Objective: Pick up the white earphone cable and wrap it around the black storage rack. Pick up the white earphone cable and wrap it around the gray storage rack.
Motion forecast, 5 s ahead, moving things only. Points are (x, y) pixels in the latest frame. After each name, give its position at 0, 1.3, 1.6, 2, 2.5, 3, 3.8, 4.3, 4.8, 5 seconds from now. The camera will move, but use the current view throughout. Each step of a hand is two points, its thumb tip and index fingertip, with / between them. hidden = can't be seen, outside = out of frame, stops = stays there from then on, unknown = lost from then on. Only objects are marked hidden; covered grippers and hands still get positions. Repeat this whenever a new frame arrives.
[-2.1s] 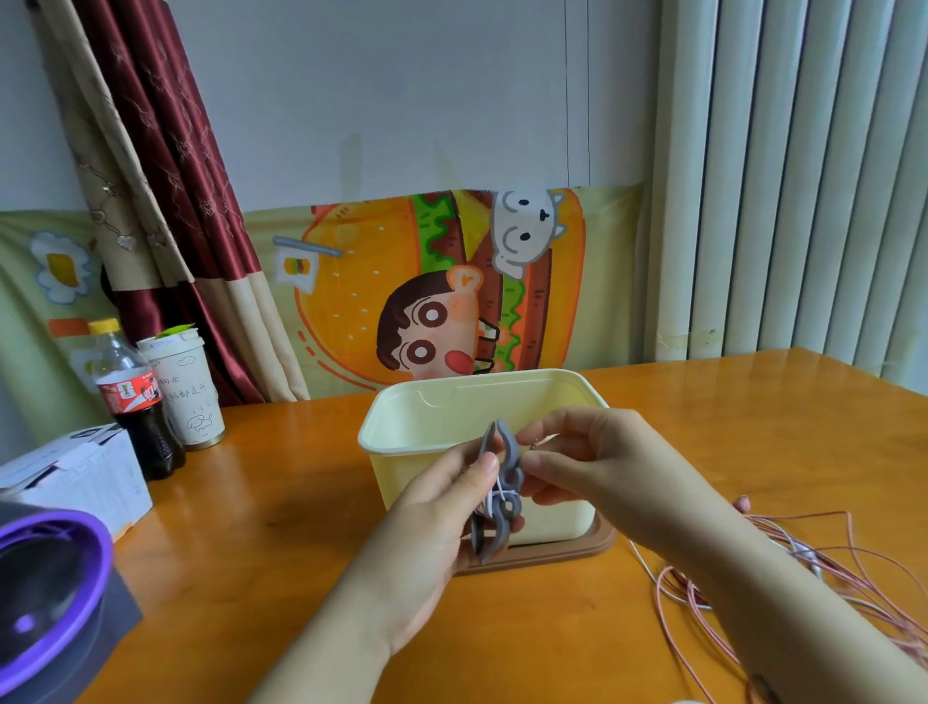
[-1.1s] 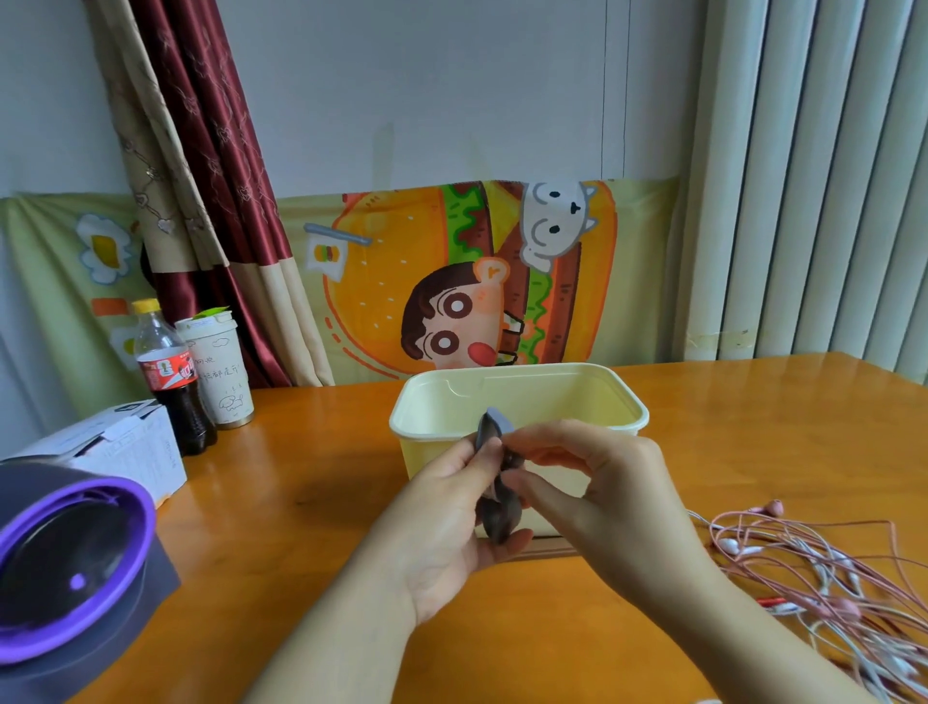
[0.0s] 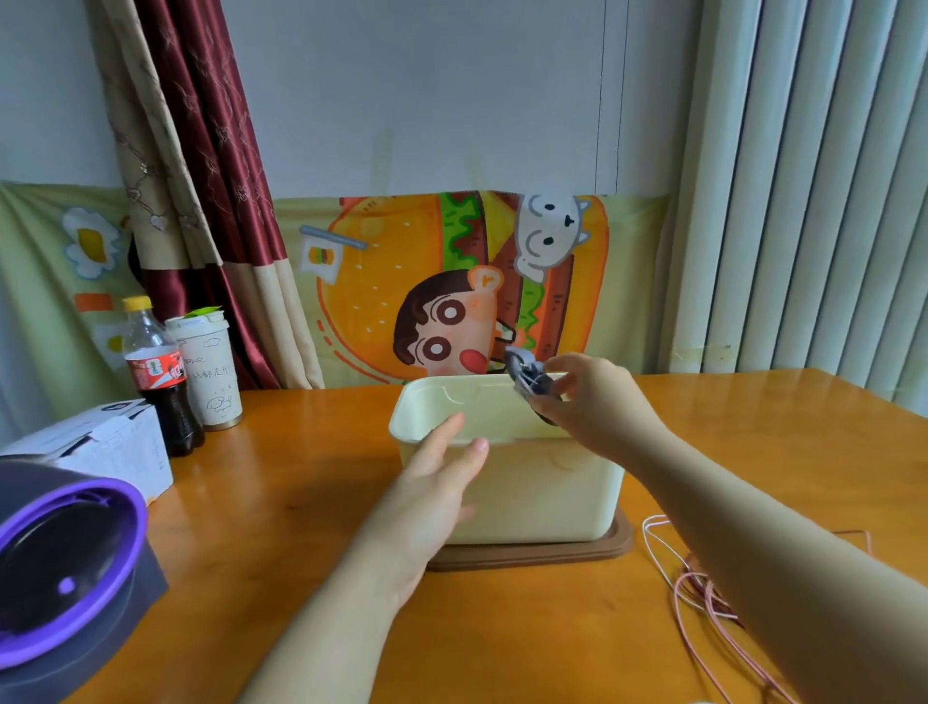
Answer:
white earphone cable: (682, 581) outside outside (707, 650) (584, 554) (577, 438) (638, 300) (626, 379) (581, 486) (592, 495)
tangled bunch of pink, red and white earphones: (718, 598) outside outside outside outside hidden hidden hidden (914, 685) (836, 643)
left hand: (482, 429)/(466, 391) outside outside (591, 546)/(616, 539) (452, 449)/(462, 413) (507, 306)/(554, 254) (359, 258)/(453, 355) (393, 273)/(431, 310) (379, 399)/(408, 380) (555, 297)/(569, 326)
right hand: (523, 387)/(537, 358) outside/(861, 647) (898, 701)/(856, 654) outside/(789, 668) (883, 653)/(821, 612) (621, 461)/(621, 502) outside/(769, 374) outside/(898, 161) (688, 292)/(642, 251) (673, 330)/(608, 234)

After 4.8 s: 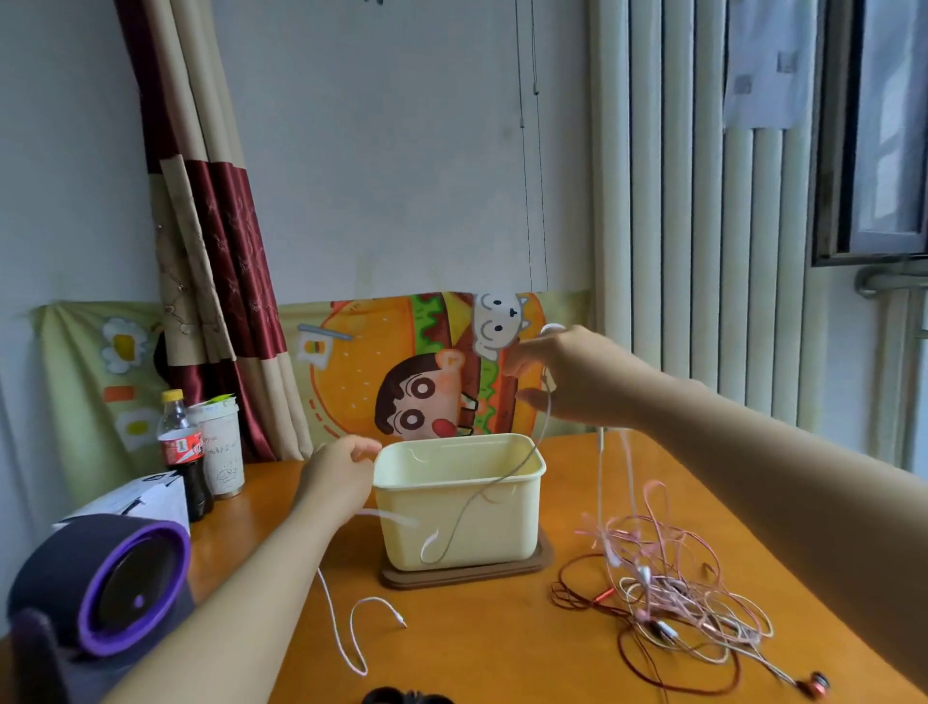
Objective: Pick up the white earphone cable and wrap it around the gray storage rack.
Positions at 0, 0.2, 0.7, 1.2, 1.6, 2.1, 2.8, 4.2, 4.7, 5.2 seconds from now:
white earphone cable: (478, 498) (480, 500) (498, 379) (462, 432) (455, 497) (453, 571) (437, 609) (407, 611) (424, 654) (430, 625)
light gray cable rack: outside outside outside outside outside outside outside outside outside (362, 581)
tangled bunch of pink, red and white earphones: (667, 602) (582, 600) stops
left hand: (359, 454)/(378, 441) (448, 391)/(464, 404) (432, 381)/(452, 404) (342, 416)/(366, 425) (385, 480)/(399, 487) (382, 556)/(387, 564) (572, 569)/(568, 580) (402, 534)/(399, 570) outside (366, 579)/(379, 568)
right hand: (516, 385)/(497, 363) (521, 404)/(483, 353) (563, 370)/(560, 380) (584, 449)/(589, 477) (591, 458)/(593, 489) (559, 494)/(572, 535) (543, 500)/(551, 547) (407, 576)/(408, 571) (428, 588)/(437, 609) (434, 554)/(441, 563)

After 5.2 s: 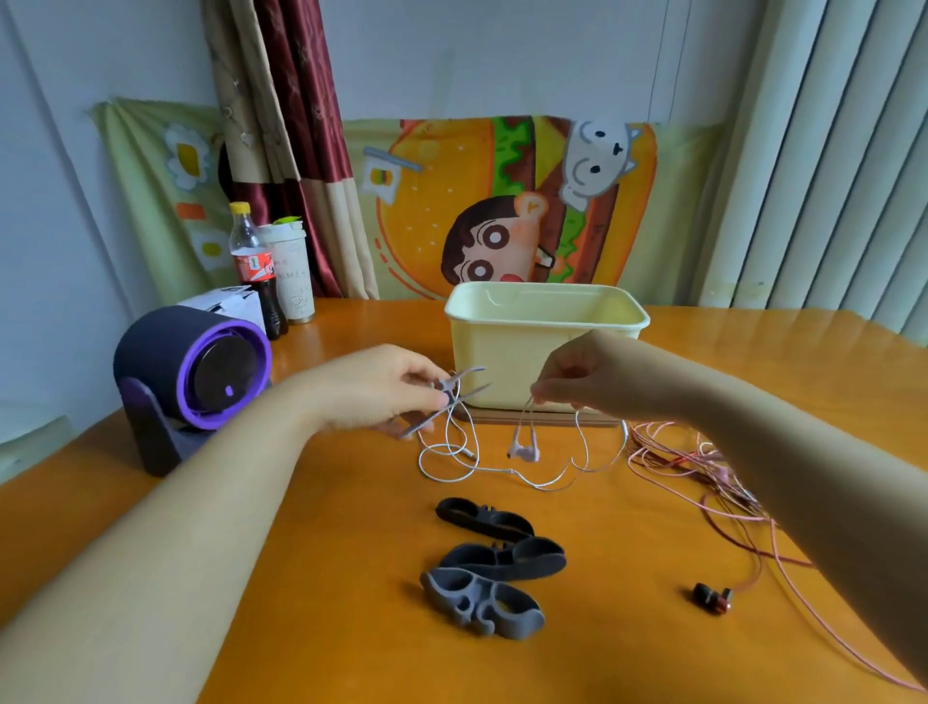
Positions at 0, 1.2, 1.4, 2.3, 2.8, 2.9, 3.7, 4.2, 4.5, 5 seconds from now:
white earphone cable: (515, 450) (540, 437) (543, 433) (501, 430) (501, 404) (497, 401) (504, 423) (499, 407) stops
light gray cable rack: (445, 399) (542, 404) (548, 406) (504, 377) (509, 362) (505, 360) (508, 364) stops
left hand: (450, 397)/(463, 389) (547, 434)/(546, 413) (552, 434)/(554, 418) (497, 383)/(499, 377) (503, 370)/(505, 366) (496, 367)/(499, 370) (497, 380)/(503, 370) (507, 377)/(506, 368) (509, 378)/(517, 369) (506, 384)/(515, 370)
right hand: (526, 382)/(529, 395) (522, 395)/(524, 403) (525, 381)/(527, 391) (496, 396)/(500, 398) (507, 393)/(498, 397) (508, 390)/(506, 392) (502, 390)/(496, 385) (508, 388)/(535, 378) (510, 392)/(557, 377) (511, 401)/(558, 375)

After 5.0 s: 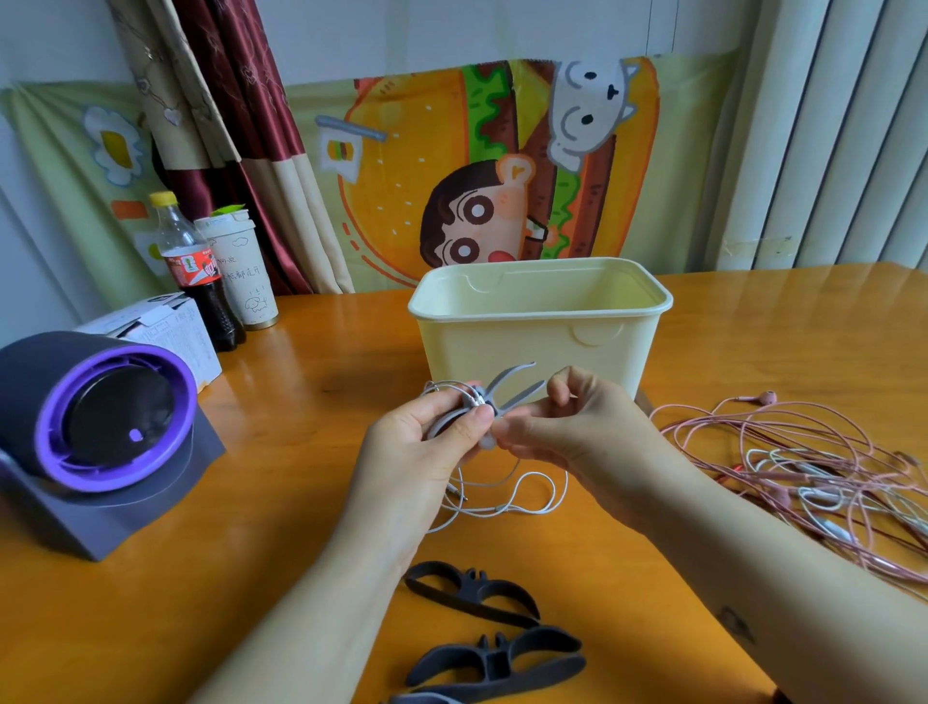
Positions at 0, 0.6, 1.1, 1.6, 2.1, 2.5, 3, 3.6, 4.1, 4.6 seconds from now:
white earphone cable: (484, 443) (530, 513) (526, 514) (489, 469) (487, 421) (480, 426) (495, 435) (477, 414) (505, 427) (555, 431)
light gray cable rack: (486, 404) (548, 503) (545, 501) (498, 435) (481, 395) (476, 407) (486, 417) (467, 392) (484, 414) (528, 410)
left hand: (488, 408)/(498, 388) (552, 517)/(535, 467) (530, 513)/(523, 463) (509, 435)/(511, 396) (469, 387)/(490, 374) (465, 393)/(483, 382) (476, 412)/(491, 398) (460, 391)/(477, 377) (496, 421)/(495, 402) (546, 426)/(541, 399)
right hand: (495, 432)/(558, 392) (503, 426)/(497, 464) (490, 420)/(477, 466) (507, 421)/(526, 464) (490, 402)/(532, 361) (482, 430)/(477, 409) (504, 439)/(491, 411) (484, 451)/(493, 488) (523, 407)/(533, 416) (525, 388)/(550, 431)

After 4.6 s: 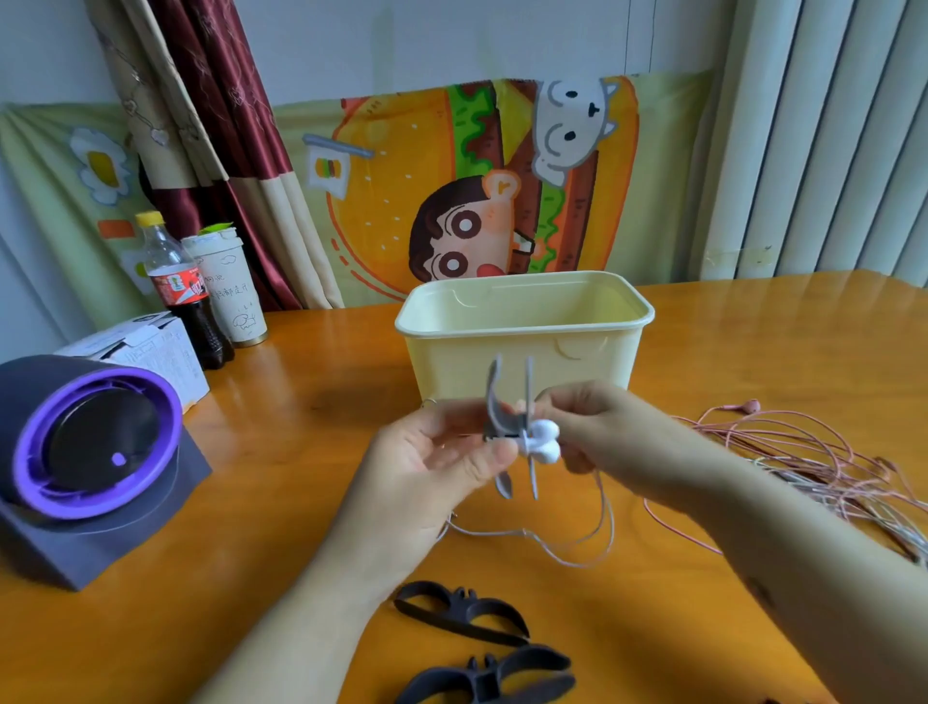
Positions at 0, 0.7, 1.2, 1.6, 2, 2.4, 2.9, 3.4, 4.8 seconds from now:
white earphone cable: (539, 447) (467, 424) (550, 471) (566, 474) (497, 418) (455, 407) (479, 435) (485, 436) (580, 512)
light gray cable rack: (512, 427) (449, 410) (534, 462) (548, 459) (480, 412) (443, 406) (463, 420) (470, 433) (566, 488)
left hand: (529, 443)/(524, 416) (456, 418)/(460, 395) (552, 472)/(535, 449) (551, 477)/(550, 443) (477, 415)/(505, 394) (437, 404)/(459, 384) (470, 424)/(484, 407) (478, 428)/(489, 417) (563, 511)/(575, 459)
right hand: (510, 404)/(535, 447) (480, 442)/(508, 470) (511, 390)/(546, 406) (526, 376)/(548, 416) (495, 410)/(520, 471) (485, 450)/(475, 489) (466, 495)/(493, 523) (509, 441)/(515, 481) unknown

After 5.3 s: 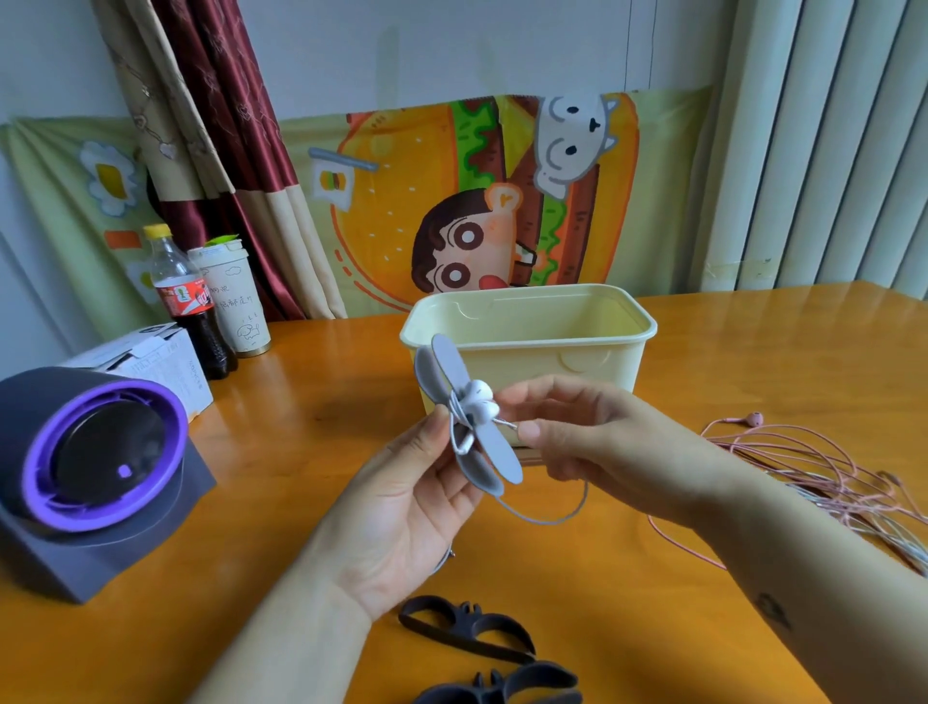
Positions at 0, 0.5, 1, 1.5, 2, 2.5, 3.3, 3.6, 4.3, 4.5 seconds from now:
white earphone cable: (476, 415) (464, 411) (458, 420) (454, 431) (450, 447) (483, 451) (523, 475) (545, 492) (446, 424) (467, 436)
light gray cable rack: (509, 455) (457, 415) (450, 421) (440, 427) (437, 431) (468, 431) (506, 458) (531, 477) (433, 417) (450, 423)
right hand: (518, 438)/(493, 411) (486, 456)/(486, 448) (478, 464)/(461, 468) (473, 470)/(471, 487) (484, 480)/(478, 507) (469, 486)/(464, 500) (539, 385)/(533, 394) (545, 384)/(547, 396) (478, 464)/(470, 475) (464, 473)/(480, 494)

